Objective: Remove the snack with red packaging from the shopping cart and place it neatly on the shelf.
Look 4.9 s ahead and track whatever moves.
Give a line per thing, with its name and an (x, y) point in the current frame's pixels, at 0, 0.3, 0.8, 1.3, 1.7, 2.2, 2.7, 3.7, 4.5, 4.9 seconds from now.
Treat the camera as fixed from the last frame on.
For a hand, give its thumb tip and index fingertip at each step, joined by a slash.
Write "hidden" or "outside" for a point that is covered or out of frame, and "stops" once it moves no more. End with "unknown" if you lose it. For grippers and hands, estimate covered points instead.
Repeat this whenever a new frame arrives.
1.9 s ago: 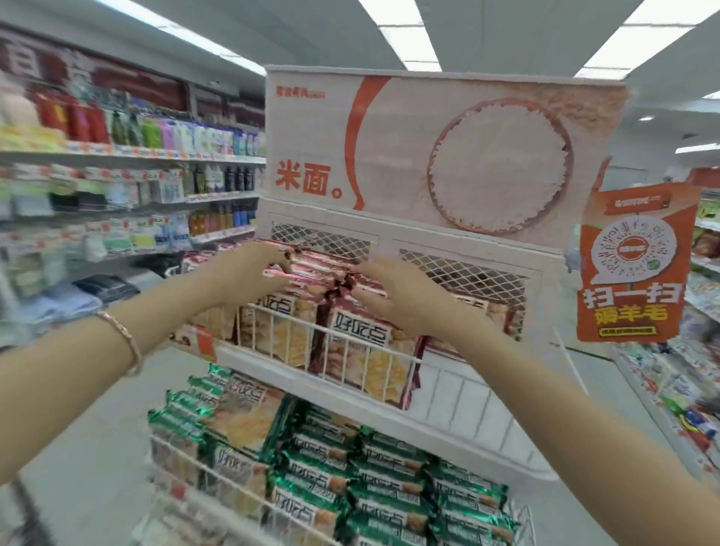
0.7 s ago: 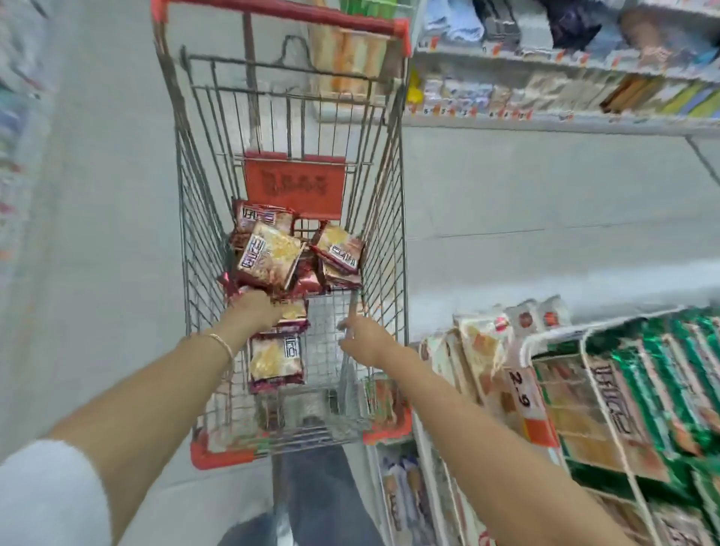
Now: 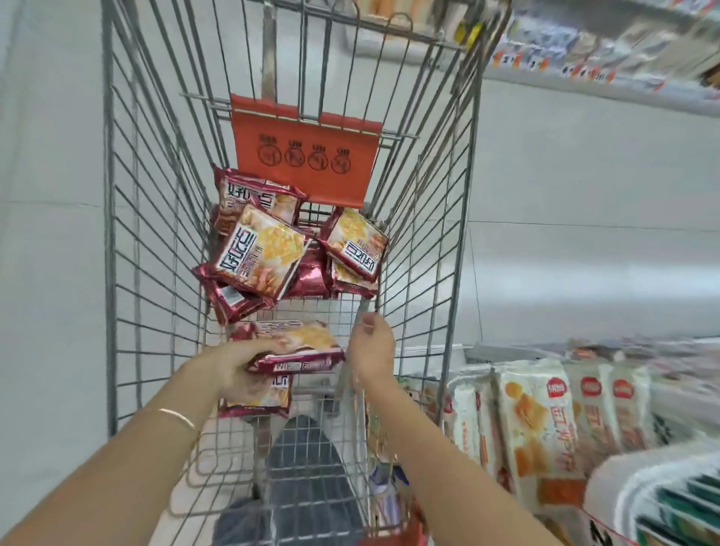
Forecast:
red biscuit packet: (290, 347) (277, 360) (251, 354) (251, 449) outside hidden hidden hidden hidden hidden
red biscuit packet: (259, 253) (257, 252) (292, 308) (285, 399) hidden hidden hidden hidden hidden hidden
left hand: (290, 364)/(281, 370) (277, 358)/(273, 365) (206, 334)/(245, 343) (272, 447)/(219, 321) unknown
right hand: (359, 328)/(358, 316) (274, 261)/(311, 232) (290, 302)/(302, 311) (299, 391)/(305, 380) unknown

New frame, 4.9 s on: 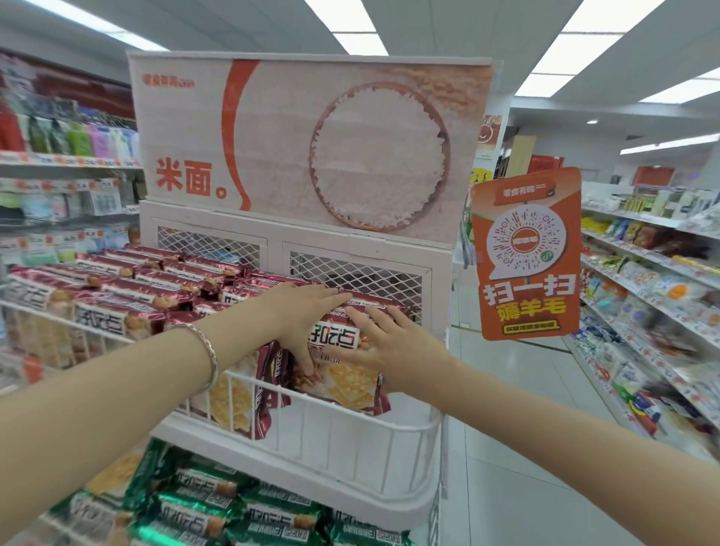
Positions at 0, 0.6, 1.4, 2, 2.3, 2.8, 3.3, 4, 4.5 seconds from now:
red biscuit packet: (338, 362) (320, 363) hidden hidden hidden hidden hidden hidden hidden
left hand: (313, 376)/(354, 290) (71, 288)/(76, 266) outside outside outside outside outside outside outside
right hand: (374, 379)/(321, 341) (139, 325)/(144, 292) outside outside outside outside outside outside outside

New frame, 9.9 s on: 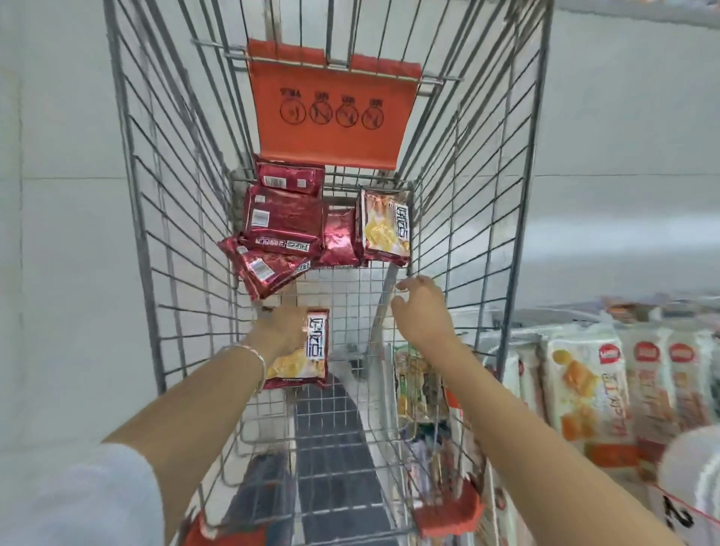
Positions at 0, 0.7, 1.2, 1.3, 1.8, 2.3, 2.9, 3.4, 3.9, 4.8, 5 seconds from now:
red biscuit packet: (297, 349) (316, 311) (275, 305) (269, 293) hidden hidden hidden hidden hidden hidden hidden
red biscuit packet: (385, 226) (384, 224) (336, 271) (350, 277) hidden hidden hidden hidden hidden hidden hidden
left hand: (303, 336)/(302, 310) (291, 274)/(295, 290) (238, 225)/(287, 265) (232, 221)/(276, 245) unknown
right hand: (402, 300)/(402, 289) (370, 234)/(367, 242) (363, 300)/(368, 303) (380, 309)/(384, 309) unknown

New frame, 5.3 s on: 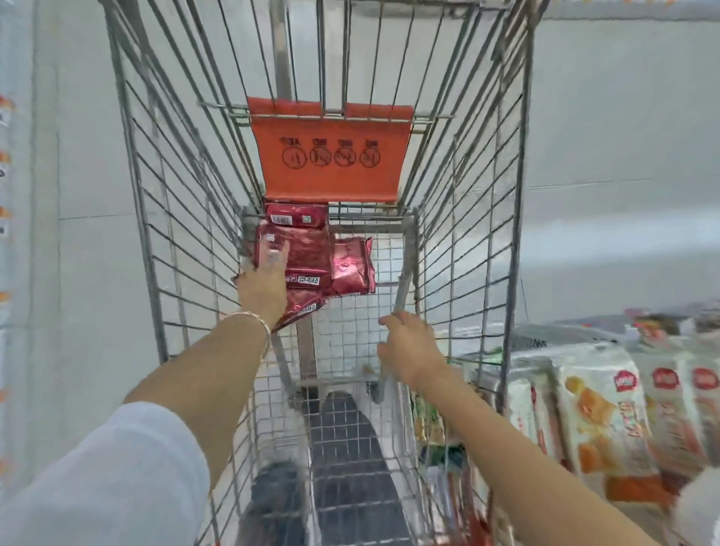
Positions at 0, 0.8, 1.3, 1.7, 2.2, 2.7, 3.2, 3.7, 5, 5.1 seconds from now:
red biscuit packet: (295, 257) (334, 298) (333, 338) (314, 308) (273, 306) (283, 311) (262, 308) (201, 350) hidden hidden
red biscuit packet: (351, 266) (351, 266) (351, 266) (351, 266) (336, 267) (370, 268) (380, 277) (438, 359) hidden hidden
left hand: (264, 293)/(283, 241) (311, 254)/(329, 282) (332, 330)/(322, 330) (297, 289)/(305, 311) (249, 287)/(246, 294) (264, 295)/(255, 300) (226, 248)/(245, 265) outside/(187, 260) unknown
right hand: (384, 344)/(382, 319) (340, 273)/(356, 263) (321, 301)/(324, 267) (330, 328)/(329, 318) (359, 303)/(339, 249) (351, 272)/(362, 271) (436, 253)/(380, 284) (525, 458)/(442, 413) unknown

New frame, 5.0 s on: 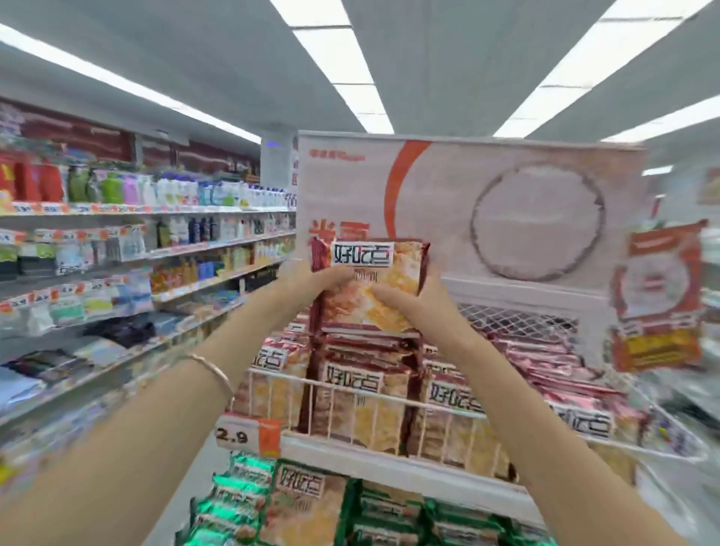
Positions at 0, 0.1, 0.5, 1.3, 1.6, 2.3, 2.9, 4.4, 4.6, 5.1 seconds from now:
red biscuit packet: (350, 293) (378, 269) (380, 270) (375, 271) (375, 271) (375, 271) hidden hidden hidden hidden
red biscuit packet: (368, 286) (378, 315) (375, 320) (375, 321) (368, 317) (363, 319) hidden hidden hidden hidden
left hand: (360, 270)/(345, 274) (375, 290)/(353, 283) (344, 260)/(346, 271) (344, 216)/(351, 222) (346, 339)/(356, 259) (136, 397)/(142, 378) outside outside outside outside
right hand: (360, 289)/(408, 251) (380, 320)/(437, 277) (427, 255)/(426, 270) (419, 224)/(409, 229) (374, 357)/(367, 275) (216, 411)/(211, 385) outside outside outside outside

